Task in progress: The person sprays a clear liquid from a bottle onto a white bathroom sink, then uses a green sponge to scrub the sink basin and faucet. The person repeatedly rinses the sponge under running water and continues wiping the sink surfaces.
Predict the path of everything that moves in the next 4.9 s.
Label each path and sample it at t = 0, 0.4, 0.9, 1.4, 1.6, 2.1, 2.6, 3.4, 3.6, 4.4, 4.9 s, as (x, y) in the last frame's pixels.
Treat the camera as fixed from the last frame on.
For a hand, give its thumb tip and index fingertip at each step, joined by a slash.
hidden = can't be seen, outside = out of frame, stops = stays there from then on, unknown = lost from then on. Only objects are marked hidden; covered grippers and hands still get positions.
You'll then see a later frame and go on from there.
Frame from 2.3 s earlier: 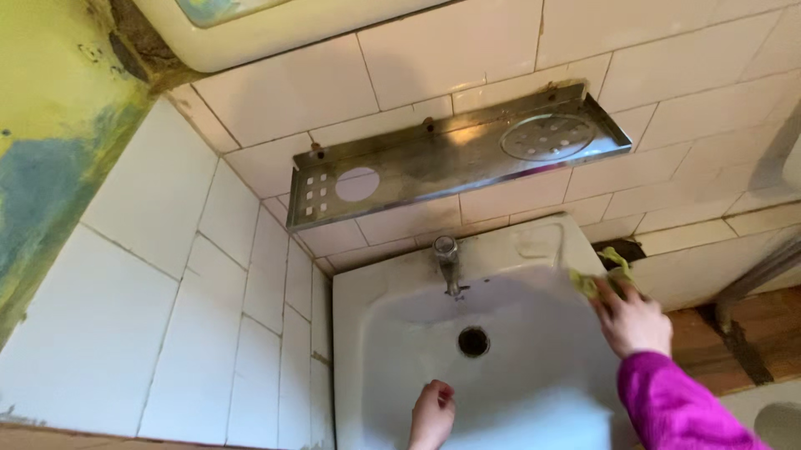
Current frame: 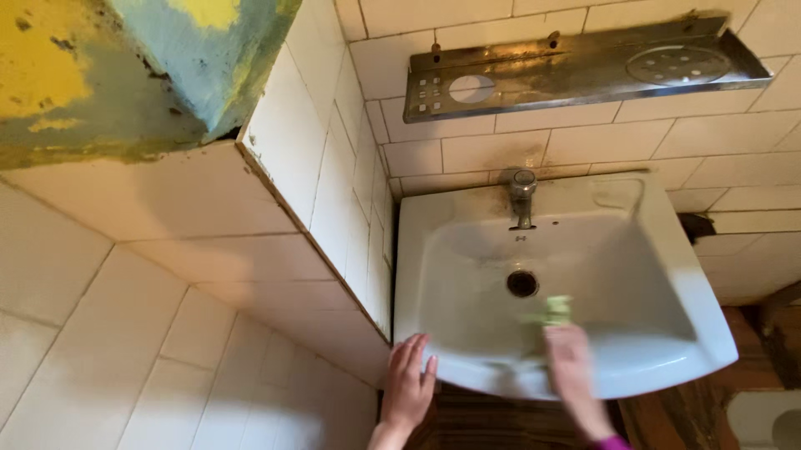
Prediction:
green mesh sponge: (551, 316) (524, 354) (609, 316) (421, 314) (409, 300) (446, 221) (547, 243) (569, 284) (488, 315) (596, 239) (541, 277)
left hand: (431, 358)/(424, 339) (424, 353)/(424, 334) (420, 350)/(417, 330) (424, 350)/(408, 325) (423, 354)/(411, 328) (446, 320)/(444, 298) (449, 312)/(453, 294) (452, 308)/(457, 290) (451, 312)/(456, 294) (453, 320)/(457, 312) (520, 268)/(530, 278)
right hand: (552, 337)/(545, 325) (508, 370)/(517, 363) (607, 343)/(605, 319) (428, 312)/(428, 304) (424, 313)/(415, 295) (469, 237)/(454, 224) (532, 255)/(537, 242) (556, 303)/(561, 289) (458, 340)/(462, 326) (624, 263)/(612, 252) (546, 267)/(535, 243)

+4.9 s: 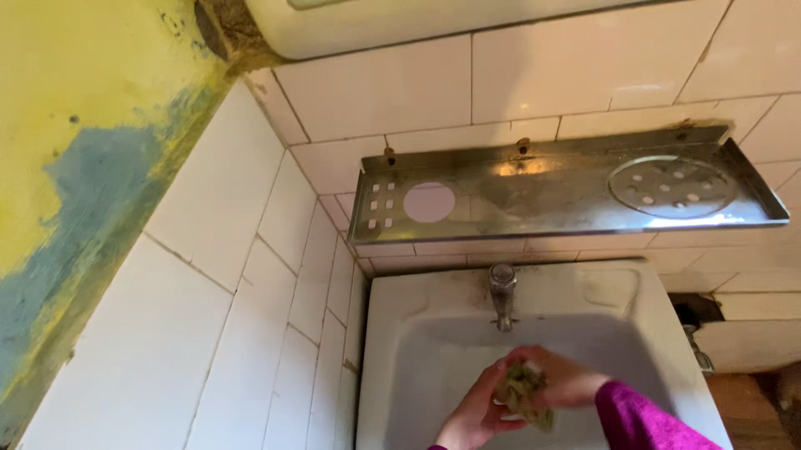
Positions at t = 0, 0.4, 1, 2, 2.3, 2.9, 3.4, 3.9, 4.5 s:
green mesh sponge: (523, 391) (511, 376) (507, 364) (508, 368) (501, 370) (507, 367) (511, 364) (546, 359) (545, 360)
left hand: (500, 375)/(512, 382) (483, 359)/(498, 359) (493, 363)/(491, 348) (484, 352)/(493, 355) (474, 350)/(489, 358) (487, 351)/(495, 372) (493, 338)/(505, 345) (535, 345)/(531, 341) (534, 335)/(544, 345)
right hand: (528, 388)/(518, 349) (504, 300)/(482, 271) (499, 296)/(493, 275) (490, 293)/(489, 269) (494, 286)/(492, 263) (505, 357)/(499, 370) (537, 361)/(523, 360) (568, 358)/(563, 347) (555, 358)/(551, 344)

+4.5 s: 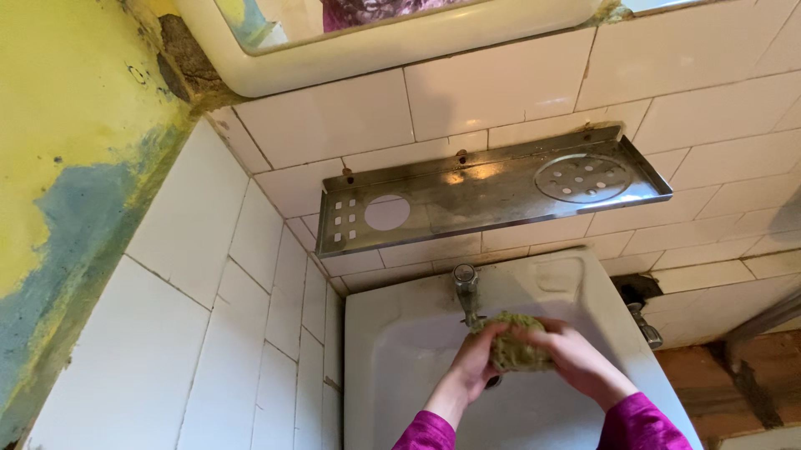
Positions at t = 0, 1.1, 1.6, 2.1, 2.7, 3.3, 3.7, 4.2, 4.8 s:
green mesh sponge: (516, 344) (526, 345) (520, 331) (528, 325) (522, 316) (523, 313) (525, 306) (555, 287) (583, 161)
left hand: (502, 323)/(513, 331) (512, 331)/(522, 317) (495, 314)/(499, 311) (513, 332)/(500, 310) (498, 315)/(493, 300) (510, 312)/(496, 298) (507, 293)/(502, 284) (528, 296)/(525, 268) (556, 176)/(537, 146)
right hand: (523, 340)/(521, 329) (550, 311)/(530, 312) (550, 310)/(538, 310) (553, 308)/(542, 305) (552, 310)/(536, 308) (550, 294)/(532, 296) (558, 284)/(539, 296) (603, 280)/(584, 273) (638, 137)/(615, 138)

